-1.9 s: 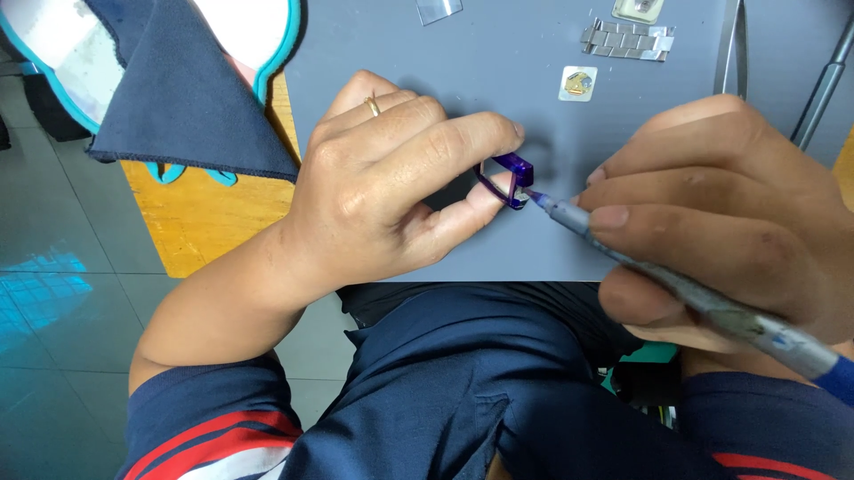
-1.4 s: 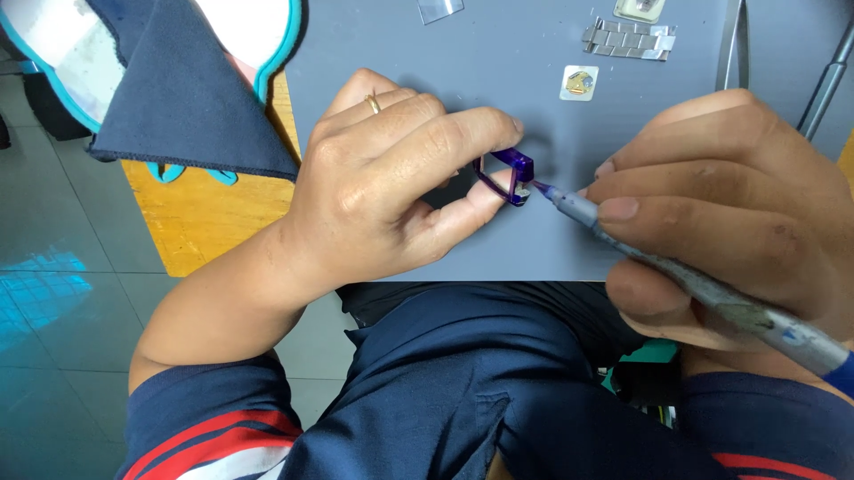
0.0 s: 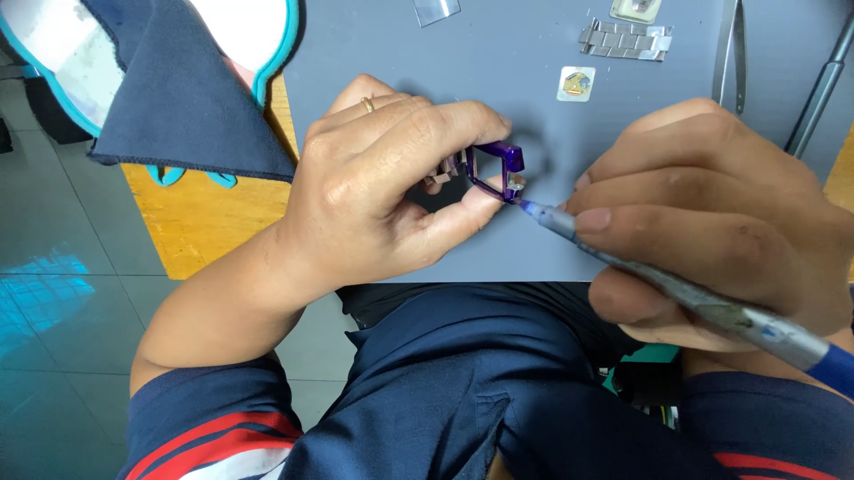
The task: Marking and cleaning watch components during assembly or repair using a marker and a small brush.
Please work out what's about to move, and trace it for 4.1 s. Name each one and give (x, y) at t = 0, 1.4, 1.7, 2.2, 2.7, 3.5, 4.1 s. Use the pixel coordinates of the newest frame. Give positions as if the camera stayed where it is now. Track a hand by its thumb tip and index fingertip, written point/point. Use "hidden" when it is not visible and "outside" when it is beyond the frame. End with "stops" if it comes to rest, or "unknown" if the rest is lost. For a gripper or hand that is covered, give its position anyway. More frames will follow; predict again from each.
blue and silver marker: (691, 293) (693, 291) (694, 307) (691, 313) (693, 310) (696, 316) (697, 305)
left hand: (506, 161)/(497, 133) (499, 160)/(493, 136) (502, 177)/(500, 138) (504, 185)/(499, 142) (501, 180)/(500, 143) (508, 176)/(503, 142) (506, 167)/(498, 139)
right hand: (600, 300)/(580, 221) (607, 292)/(594, 211) (608, 318)/(596, 239) (603, 327)/(594, 244) (615, 328)/(597, 243) (600, 329)/(583, 244) (614, 315)/(597, 229)

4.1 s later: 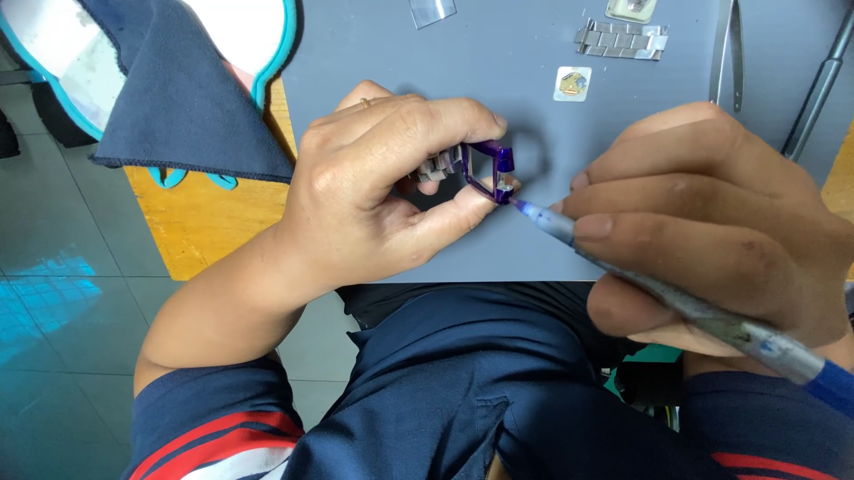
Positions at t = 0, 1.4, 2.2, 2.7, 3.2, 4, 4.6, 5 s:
right hand: (606, 311)/(589, 228) (578, 310)/(567, 223) (590, 305)/(573, 219) (581, 295)/(569, 220) (570, 311)/(564, 232) (576, 301)/(571, 225) (585, 303)/(574, 230) (597, 305)/(584, 228)

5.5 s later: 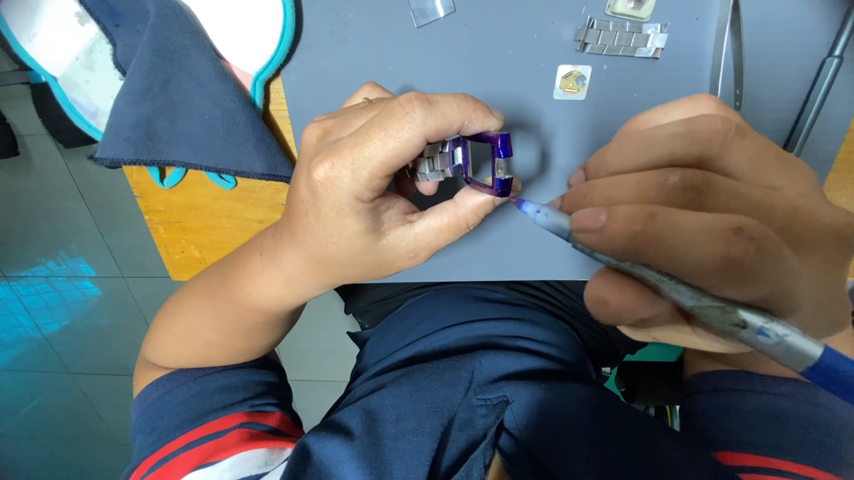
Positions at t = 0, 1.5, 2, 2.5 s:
purple watch case with metal band: (468, 160) (437, 90) stops
blue and silver marker: (689, 297) outside hidden hidden
left hand: (502, 171)/(488, 135) (496, 346)/(537, 276) (494, 408)/(527, 339) (516, 270)/(545, 213)
right hand: (604, 298)/(582, 219) outside unknown

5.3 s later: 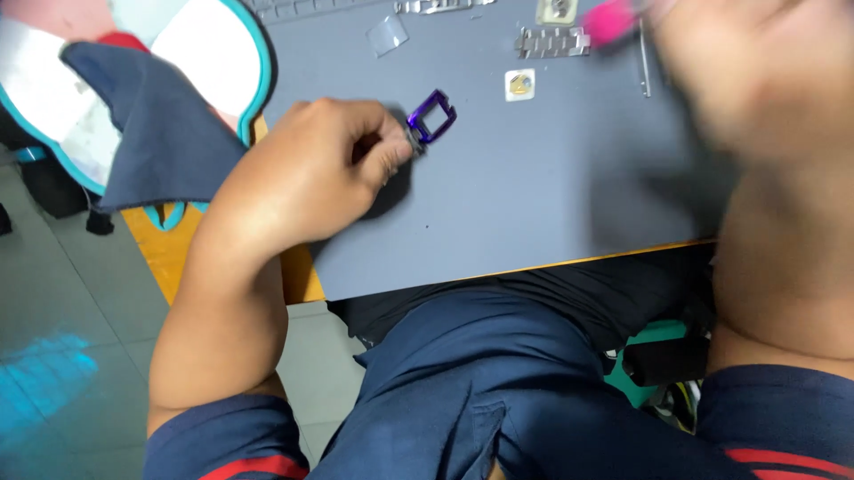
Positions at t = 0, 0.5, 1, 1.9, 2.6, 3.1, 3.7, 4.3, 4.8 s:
black brush with pink bristles: (638, 11) (453, 42) (450, 57) (459, 87) (435, 83) (440, 88) (452, 75) (455, 80) (454, 83)
left hand: (396, 147)/(403, 162) (366, 141)/(358, 114) (362, 137)/(359, 114) (364, 145)/(354, 131) (370, 144)/(352, 143) (372, 146)/(357, 136) (387, 145)/(360, 153) (387, 143)/(364, 152) (390, 142)/(366, 148)
right hand: outside (464, 52)/(466, 37) (462, 67)/(468, 49) (451, 94)/(463, 104) (420, 76)/(443, 81) (424, 95)/(445, 97) (430, 86)/(452, 83) (438, 82)/(464, 90) (430, 108)/(452, 99)

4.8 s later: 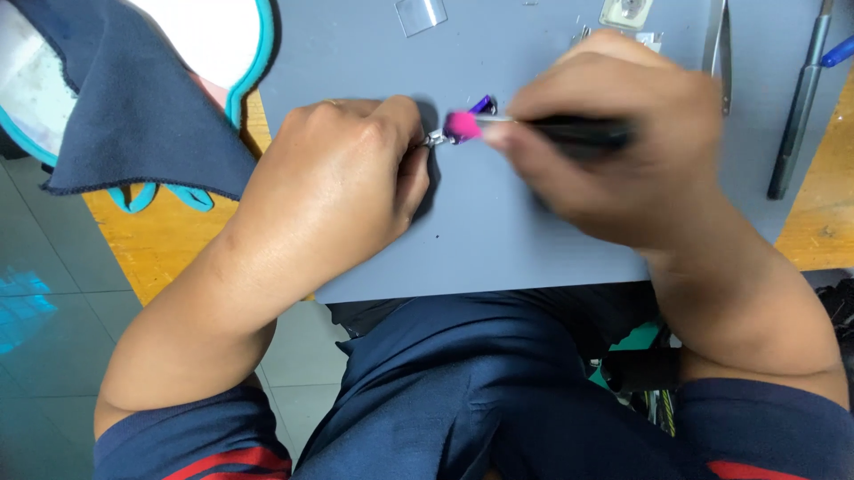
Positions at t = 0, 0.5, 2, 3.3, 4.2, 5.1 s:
purple watch case with metal band: (447, 132) (446, 118) (432, 131) (443, 107) (439, 117) (445, 141)
black brush with pink bristles: (540, 129) (566, 110) (490, 128) (538, 141) (520, 115) (533, 131)
left hand: (417, 151)/(388, 155) (408, 135)/(398, 149) (416, 172)/(383, 143) (405, 122)/(389, 139) (407, 125)/(383, 144) (403, 116)/(398, 122)
right hand: (481, 132)/(508, 121) (517, 83)/(539, 92) (453, 113)/(464, 123) (483, 147)/(512, 120) (476, 110)/(497, 101) (479, 133)/(511, 124)

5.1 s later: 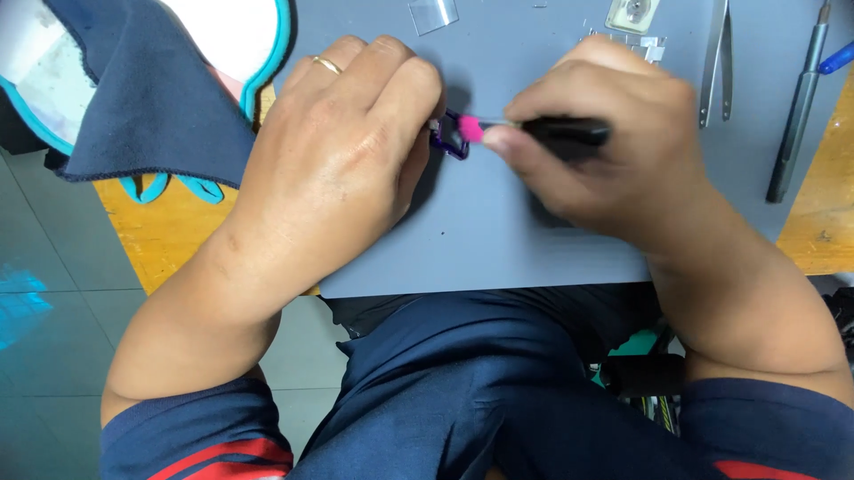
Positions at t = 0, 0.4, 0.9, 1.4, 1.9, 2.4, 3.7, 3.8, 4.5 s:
purple watch case with metal band: (448, 137) (458, 130) (478, 148) (492, 161) (479, 156) (452, 145) (450, 143) (453, 137) (430, 139)
black brush with pink bristles: (534, 129) (559, 131) (548, 124) (622, 110) (676, 103) (521, 176) (512, 190) (554, 166) (631, 135)
left hand: (408, 113)/(403, 118) (421, 117)/(416, 112) (448, 92)/(434, 139) (463, 109)/(446, 156) (467, 124)/(424, 132) (429, 130)/(411, 121) (418, 122)/(414, 111) (426, 123)/(419, 115) (410, 159)/(411, 120)
right hand: (482, 131)/(512, 123) (506, 117)/(530, 122) (504, 112)/(529, 121) (571, 93)/(562, 120) (629, 81)/(633, 90) (475, 173)/(510, 180) (470, 191)/(505, 198) (505, 174)/(522, 166) (574, 120)/(591, 106)

